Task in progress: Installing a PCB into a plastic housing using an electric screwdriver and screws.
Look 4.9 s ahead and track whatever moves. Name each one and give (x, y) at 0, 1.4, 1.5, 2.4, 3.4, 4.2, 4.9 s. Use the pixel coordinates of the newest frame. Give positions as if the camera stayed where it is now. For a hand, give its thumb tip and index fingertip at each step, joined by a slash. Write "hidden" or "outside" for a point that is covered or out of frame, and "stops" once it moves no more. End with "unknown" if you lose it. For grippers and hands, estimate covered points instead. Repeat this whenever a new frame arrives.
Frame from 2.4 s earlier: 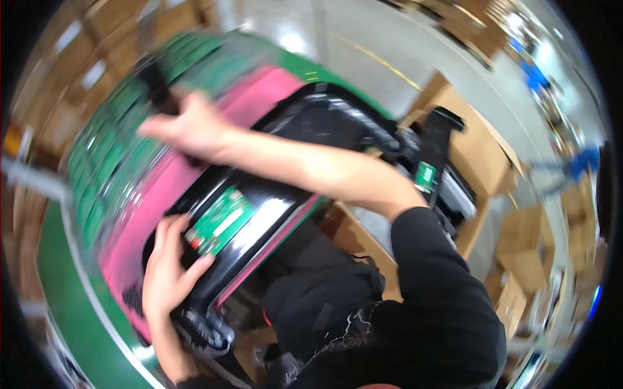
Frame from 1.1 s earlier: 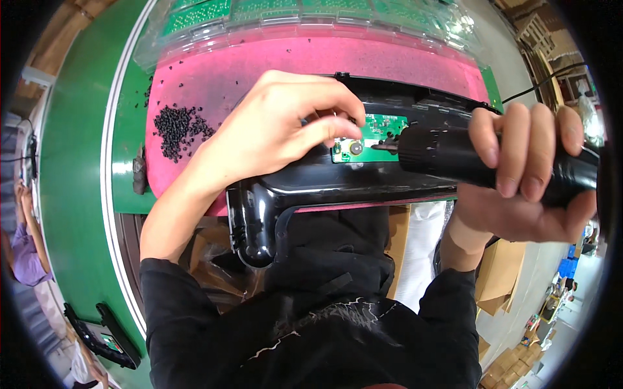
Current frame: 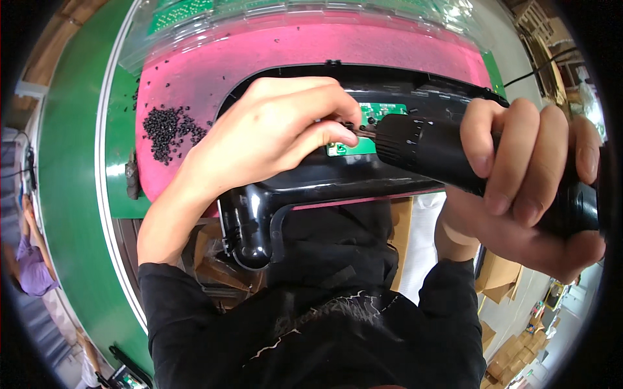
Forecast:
black electric screwdriver: (492, 163) (482, 88) (484, 112) (475, 137) (414, 53) (472, 136) (422, 128)
left hand: (342, 135)/(345, 116) (336, 138)/(331, 128) (340, 139)/(336, 128) (333, 123)/(337, 111) (322, 91)/(321, 80) (344, 135)/(344, 118) (310, 162)/(309, 146)
right hand: (578, 300)/(583, 169) (512, 67)/(472, 44) (562, 127)/(516, 68) (583, 246)/(570, 129) (418, 11)/(373, 8) unknown

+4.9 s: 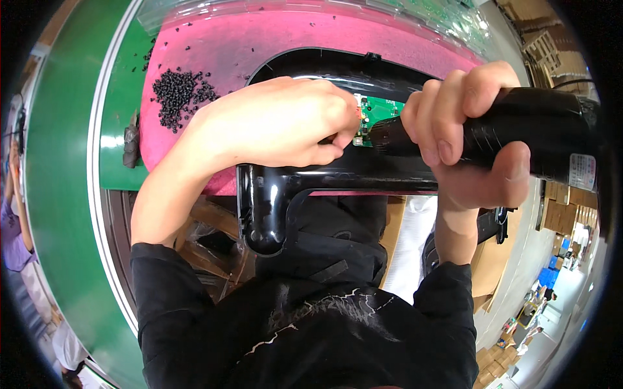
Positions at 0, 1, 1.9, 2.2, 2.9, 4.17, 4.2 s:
black electric screwdriver: (482, 131) (486, 123) (524, 146) (515, 137) (513, 128) (476, 61) (476, 61)
black plastic housing with green circuit board: (389, 131) (394, 133) (406, 137) (403, 134) (403, 130) (436, 150) (436, 152)
left hand: (334, 150)/(335, 133) (355, 123)/(350, 108) (340, 150)/(375, 97) (334, 147)/(371, 100) (339, 141)/(376, 97) (340, 174)/(360, 123) (340, 175)/(361, 121)
right hand: (533, 159)/(469, 91) (523, 165)/(447, 78) (575, 162)/(537, 111) (560, 156)/(522, 109) (566, 174)/(511, 96) unknown

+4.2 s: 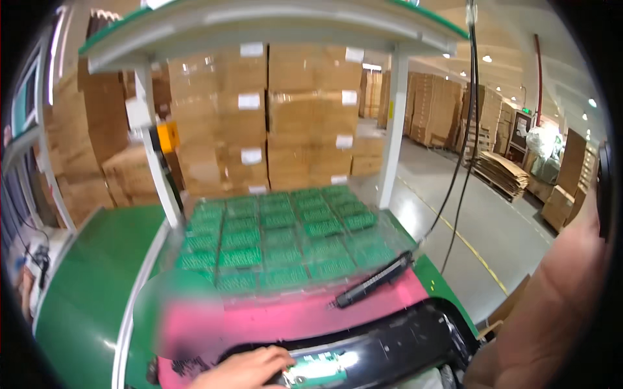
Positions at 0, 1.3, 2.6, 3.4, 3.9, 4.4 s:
black plastic housing with green circuit board: (362, 360) (342, 355) (346, 360) hidden hidden hidden
black plastic housing with green circuit board: (508, 343) (508, 343) (508, 343) (508, 343) (486, 363) (480, 385)
left hand: outside/(296, 361) (290, 377)/(296, 350) (217, 353)/(223, 344) (166, 285)/(160, 272) (177, 297)/(165, 280) outside

